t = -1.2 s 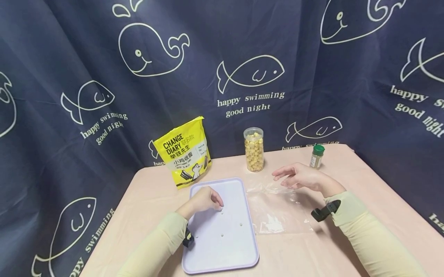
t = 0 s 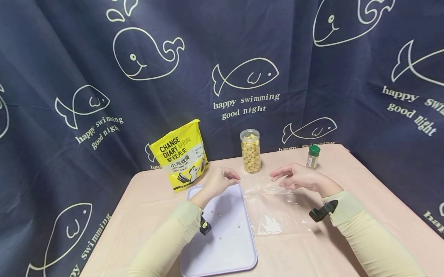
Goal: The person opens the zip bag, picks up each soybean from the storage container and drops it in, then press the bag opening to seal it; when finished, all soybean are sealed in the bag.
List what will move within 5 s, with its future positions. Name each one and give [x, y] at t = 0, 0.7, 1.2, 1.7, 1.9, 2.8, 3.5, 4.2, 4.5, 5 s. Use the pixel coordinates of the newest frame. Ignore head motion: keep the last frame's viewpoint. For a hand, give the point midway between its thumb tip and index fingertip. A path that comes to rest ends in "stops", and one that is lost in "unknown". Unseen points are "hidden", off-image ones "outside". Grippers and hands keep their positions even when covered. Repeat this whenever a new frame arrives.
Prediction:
soybean: [212, 212] [212, 212] [212, 212] [212, 212] [212, 212] [211, 212] [213, 212] [242, 185] [257, 176] hidden
left hand: [243, 181] [267, 178] [262, 171] [238, 176] [230, 182] [216, 212] [218, 210] [246, 185] [260, 177] [269, 179]

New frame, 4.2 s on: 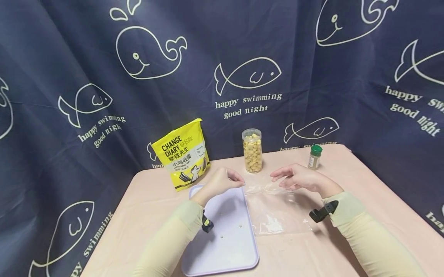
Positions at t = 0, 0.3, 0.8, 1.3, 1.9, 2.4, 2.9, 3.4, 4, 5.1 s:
soybean: [243, 185] [259, 176] hidden hidden hidden hidden hidden hidden hidden hidden
soybean: [222, 215] [222, 215] [222, 215] [222, 215] [222, 215] [223, 214] [236, 194] [249, 179] hidden hidden
left hand: [248, 184] [262, 176] [270, 179] [248, 180] [229, 210] [229, 214] [240, 193] [254, 179] [265, 176] [241, 203]

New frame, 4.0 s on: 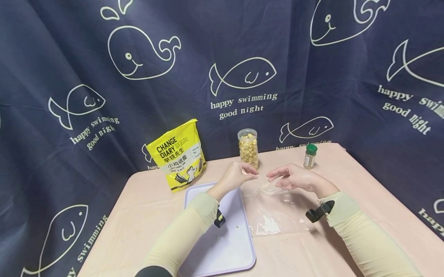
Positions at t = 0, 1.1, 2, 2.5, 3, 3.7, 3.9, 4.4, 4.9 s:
soybean: [237, 227] [237, 227] [237, 228] [237, 231] [244, 208] [259, 179] hidden hidden hidden
left hand: [261, 176] [238, 204] [240, 229] [242, 230] [250, 208] [264, 178] [266, 179] [259, 172] [237, 186]

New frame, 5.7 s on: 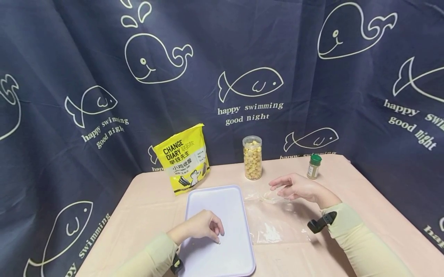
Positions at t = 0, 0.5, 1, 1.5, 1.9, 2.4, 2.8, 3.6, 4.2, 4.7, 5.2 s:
soybean: [219, 243] [221, 248] [225, 243] [237, 205] [253, 182] hidden hidden hidden hidden hidden hidden
soybean: hidden hidden hidden hidden hidden hidden hidden [193, 244] [193, 244] [194, 243] [209, 220]
left hand: [225, 240] [226, 248] [230, 243] [242, 206] [257, 182] [267, 186] [266, 186] [223, 201] [199, 238] [198, 245] [216, 220]

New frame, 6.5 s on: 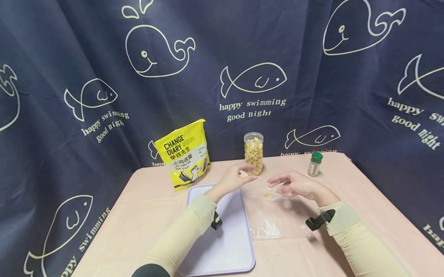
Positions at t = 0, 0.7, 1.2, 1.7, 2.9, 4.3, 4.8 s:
clear zip bag: [277, 213] [275, 206] [275, 205] [275, 203] [277, 206] [277, 211] [276, 211]
left hand: [261, 174] [254, 181] [255, 178] [255, 177] [268, 175] [276, 182] [262, 183]
right hand: [280, 188] [283, 174] [287, 177] [289, 178] [287, 180] [287, 182] [290, 182]

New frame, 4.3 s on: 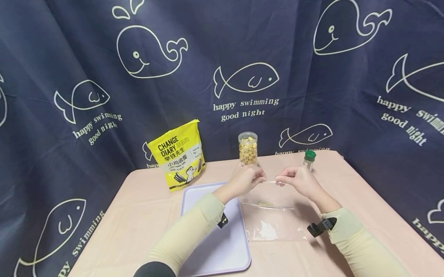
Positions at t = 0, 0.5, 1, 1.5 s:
left hand: [270, 181] [256, 182] [245, 183] [242, 180]

